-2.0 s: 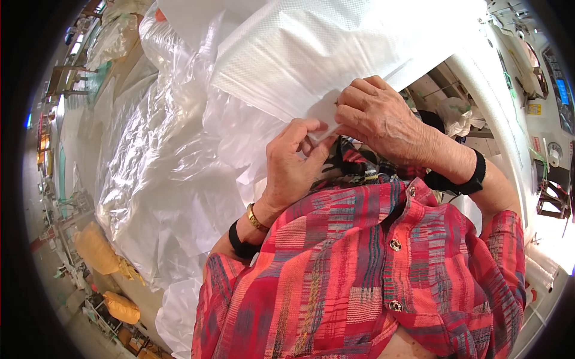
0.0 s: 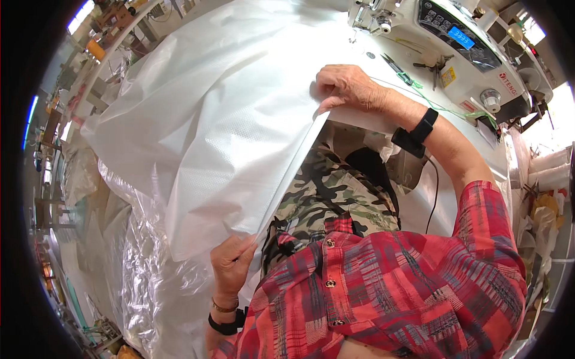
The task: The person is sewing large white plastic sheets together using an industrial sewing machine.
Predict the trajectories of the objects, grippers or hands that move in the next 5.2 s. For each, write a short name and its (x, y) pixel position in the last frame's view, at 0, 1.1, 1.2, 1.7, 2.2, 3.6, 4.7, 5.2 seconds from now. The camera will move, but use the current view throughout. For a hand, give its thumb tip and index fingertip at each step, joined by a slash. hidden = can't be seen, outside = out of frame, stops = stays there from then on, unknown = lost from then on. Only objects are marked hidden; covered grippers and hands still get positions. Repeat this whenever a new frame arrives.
large white woven plastic sheet: (234, 121) (245, 109) (245, 106) (241, 91) (234, 85) (247, 71) (227, 81) (221, 87)
left hand: (254, 245)/(253, 240) (299, 221)/(295, 223) (302, 208)/(298, 211) (327, 140)/(324, 144) (336, 83)/(332, 85) (330, 83)/(325, 76) (331, 65)/(321, 57) (339, 66)/(327, 63)
right hand: (318, 114)/(327, 92) (337, 70)/(347, 63) (338, 70)/(346, 63) (341, 69)/(346, 63) (344, 67)/(345, 64) (343, 65)/(337, 65) (342, 66)/(339, 62) (345, 63)/(343, 63)

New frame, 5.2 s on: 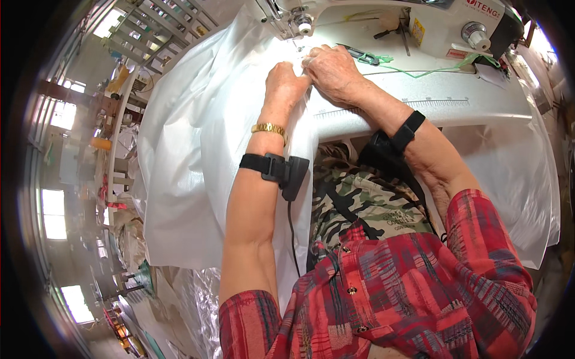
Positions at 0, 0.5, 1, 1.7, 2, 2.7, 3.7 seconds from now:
large white woven plastic sheet: (211, 148) (213, 147) (262, 142) (247, 145) (237, 167) (233, 174) (237, 197)
left hand: (307, 75)/(296, 77) (305, 72)/(295, 74) (221, 48)/(223, 41) (188, 137)/(189, 140) (171, 209)/(164, 210) (306, 231)/(300, 214) (309, 205)/(297, 194)
right hand: (309, 71)/(310, 70) (310, 69)/(314, 68) (324, 67)/(323, 62) (315, 75)/(315, 74) (324, 67)/(323, 66) (309, 197)/(312, 203) (332, 211)/(337, 220)

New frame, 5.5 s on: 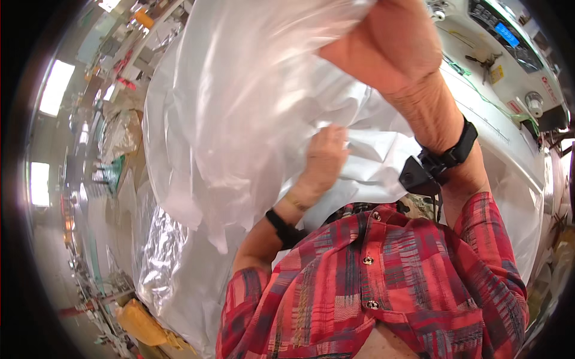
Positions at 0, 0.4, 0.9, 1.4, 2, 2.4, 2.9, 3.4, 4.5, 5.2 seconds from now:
large white woven plastic sheet: (256, 126) (259, 104) (280, 76) (264, 54) (264, 33) (270, 29) (299, 53) (258, 51) (229, 65) (238, 51)
clear plastic liner sheet: (261, 99) (339, 165) (327, 147) (342, 102) hidden hidden hidden (298, 56) (328, 113) (339, 87)
left hand: (348, 153)/(347, 132) (308, 169)/(299, 147) (322, 160)/(318, 133) (328, 161)/(328, 130) (323, 178)/(327, 138) (324, 185)/(333, 139) (296, 208)/(323, 150) outside (317, 95)/(320, 99) (287, 77)/(292, 80)
right hand: (331, 9)/(279, 6) (399, 135)/(398, 113) (424, 127)/(403, 121) (447, 126)/(425, 118) (408, 150)/(395, 150) (397, 171)/(384, 167) (410, 115)/(410, 105) (393, 33)/(384, 36) (388, 109)/(366, 109) (398, 81)/(371, 76)

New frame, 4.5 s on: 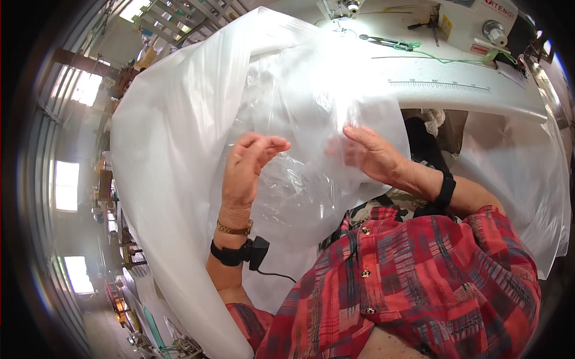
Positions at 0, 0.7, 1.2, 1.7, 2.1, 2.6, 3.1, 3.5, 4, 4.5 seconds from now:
large white woven plastic sheet: (198, 153) (200, 138) (192, 139) (182, 139) (170, 133) (245, 135) (254, 140) (256, 144) (252, 154) (255, 141)
clear plastic liner sheet: (296, 153) (292, 129) (311, 149) (307, 156) (296, 145) (362, 127) (362, 127) (359, 157) (351, 163) (348, 169)
left hand: (275, 146)/(281, 146) (247, 141)/(252, 141) (242, 144)/(240, 142) (230, 95)/(217, 60) (195, 88)/(200, 66) (298, 210)/(300, 203) (317, 145)/(310, 140) (333, 128)/(324, 126) (327, 125)/(324, 128) (339, 131)/(339, 139)
right hand: (345, 126)/(329, 133) (332, 102)/(312, 108) (393, 165)/(391, 172) (406, 174)/(407, 188) (400, 161)/(412, 151) (328, 178)/(309, 154) (344, 193)/(336, 184) (388, 134)/(392, 136) (364, 141)/(374, 142) (347, 148)/(355, 143)

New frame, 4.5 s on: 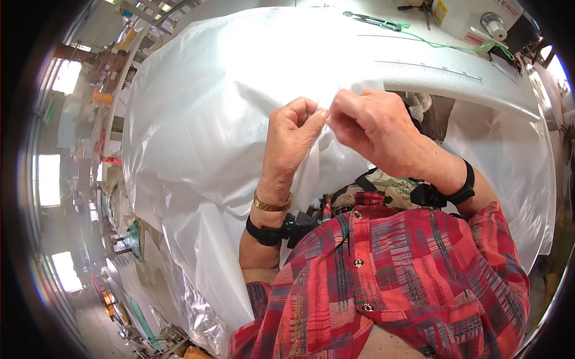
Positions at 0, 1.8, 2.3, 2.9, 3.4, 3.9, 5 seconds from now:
large white woven plastic sheet: (229, 121) (230, 124) (230, 122) (227, 124) (228, 113) (216, 104) (232, 145)
left hand: (323, 111)/(323, 119) (322, 104)/(325, 115) (329, 106)/(330, 118) (322, 112)/(326, 119) (307, 107)/(302, 118) (305, 113)/(308, 110) (301, 136)/(304, 104)
right hand: (333, 130)/(342, 124) (385, 111)/(393, 115) (359, 130)/(365, 136) (326, 152)/(333, 153) (337, 109)/(339, 102) (263, 163)/(249, 153) (325, 29)/(325, 28)

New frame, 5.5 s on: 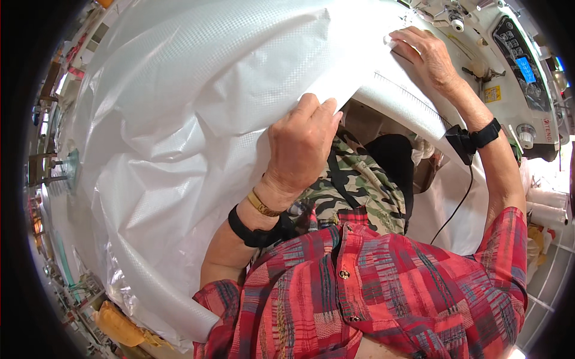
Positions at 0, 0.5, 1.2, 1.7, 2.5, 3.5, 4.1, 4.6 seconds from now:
large white woven plastic sheet: (220, 112) (219, 111) (245, 87) (251, 78) (251, 78) (234, 59) (248, 70) (264, 65)
left hand: (337, 119)/(337, 102) (328, 112)/(334, 102) (387, 150)/(393, 132) (371, 144)/(381, 127) (380, 106)/(383, 105) (396, 59)/(394, 38) (264, 26)/(259, 5) (268, 21)/(266, 4)
right hand: (399, 45)/(394, 36) (400, 40)/(399, 39) (400, 47)/(410, 33) (401, 48)/(409, 44) (404, 46)/(404, 44) (398, 41)/(394, 38) (373, 118)/(372, 111) (305, 155)/(295, 154)

